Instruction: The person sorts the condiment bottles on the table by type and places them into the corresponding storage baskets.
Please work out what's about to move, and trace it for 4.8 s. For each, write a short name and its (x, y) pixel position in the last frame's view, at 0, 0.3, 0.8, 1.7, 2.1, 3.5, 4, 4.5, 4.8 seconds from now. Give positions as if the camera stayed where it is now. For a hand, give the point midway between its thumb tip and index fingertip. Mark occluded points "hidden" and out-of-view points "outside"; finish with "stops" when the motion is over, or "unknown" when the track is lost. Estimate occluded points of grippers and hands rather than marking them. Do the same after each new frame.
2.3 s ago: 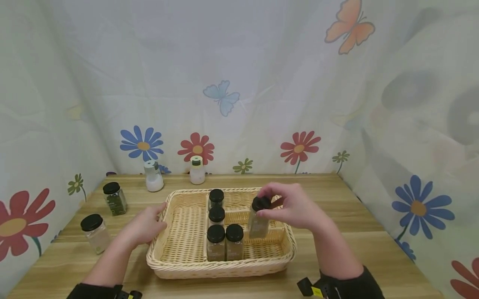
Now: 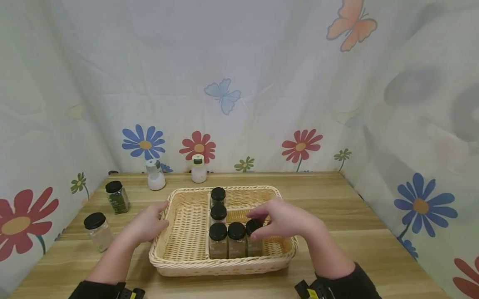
left hand: (173, 209) (174, 210) (173, 210) (174, 210) (174, 209) (124, 198) (115, 213) (112, 218) (112, 218)
right hand: (252, 224) (264, 196) (286, 177) (279, 200) stops

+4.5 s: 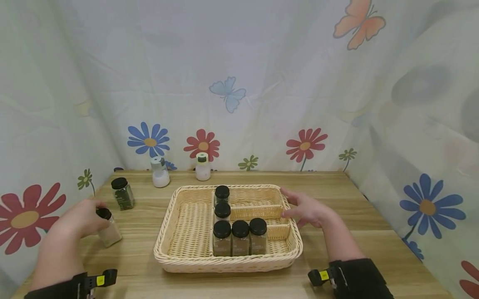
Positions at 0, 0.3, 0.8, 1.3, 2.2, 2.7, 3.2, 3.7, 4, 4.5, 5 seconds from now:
black-lidded jar of white seasoning: (108, 228) (108, 228) (108, 222) (121, 205) (147, 194) (169, 181) (191, 177) (216, 179) (228, 184) (238, 189) (240, 197)
left hand: (117, 214) (117, 214) (116, 207) (129, 191) (154, 180) (177, 167) (200, 166) (225, 167) (238, 173) (248, 179) (251, 189)

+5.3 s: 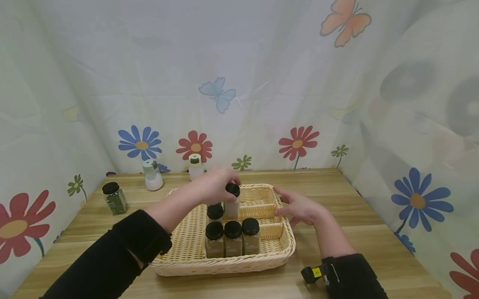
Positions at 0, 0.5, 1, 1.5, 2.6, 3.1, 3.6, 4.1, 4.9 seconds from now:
black-lidded jar of white seasoning: (231, 202) (231, 207) (231, 213) stops
left hand: (242, 192) (241, 200) (240, 208) (241, 211) (228, 174) (196, 152) (172, 152) (152, 156) (127, 177)

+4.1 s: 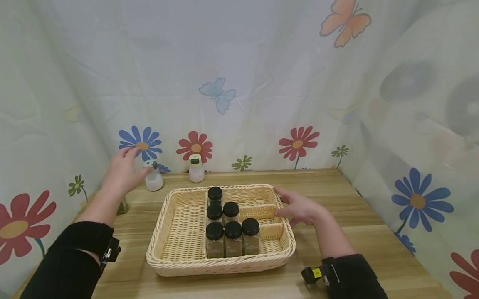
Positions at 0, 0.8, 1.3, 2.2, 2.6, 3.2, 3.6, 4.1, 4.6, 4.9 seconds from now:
black-lidded jar of green herbs: (122, 207) (122, 207) (117, 200) (118, 200) (116, 199) (118, 186) (130, 179) (138, 176) (147, 173) (155, 171)
left hand: (152, 157) (128, 177) (126, 185) (124, 185) (123, 184) (125, 173) (136, 166) (145, 162) (154, 158) (163, 156)

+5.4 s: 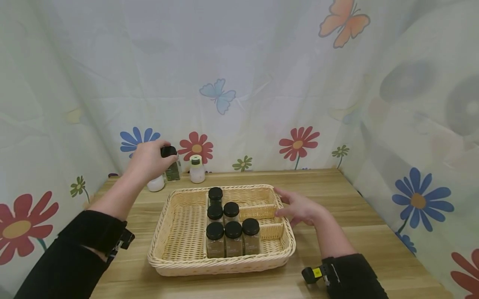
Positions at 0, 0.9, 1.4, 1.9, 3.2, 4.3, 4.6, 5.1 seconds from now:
black-lidded jar of green herbs: (171, 164) (198, 163) (209, 167) (221, 169) (229, 182) (231, 193) stops
left hand: (180, 151) (206, 152) (217, 153) (229, 156) (237, 174) (235, 193) stops

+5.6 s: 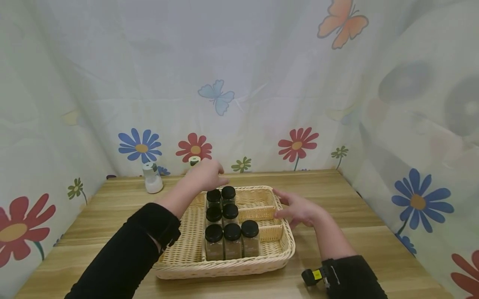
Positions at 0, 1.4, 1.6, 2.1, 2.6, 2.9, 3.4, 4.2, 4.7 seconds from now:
white dispenser bottle with pale blue top: (153, 178) (153, 178) (153, 178) (158, 181) (158, 181) (158, 183) (154, 189) stops
left hand: (231, 179) (170, 160) (164, 162) (159, 170) (160, 173) stops

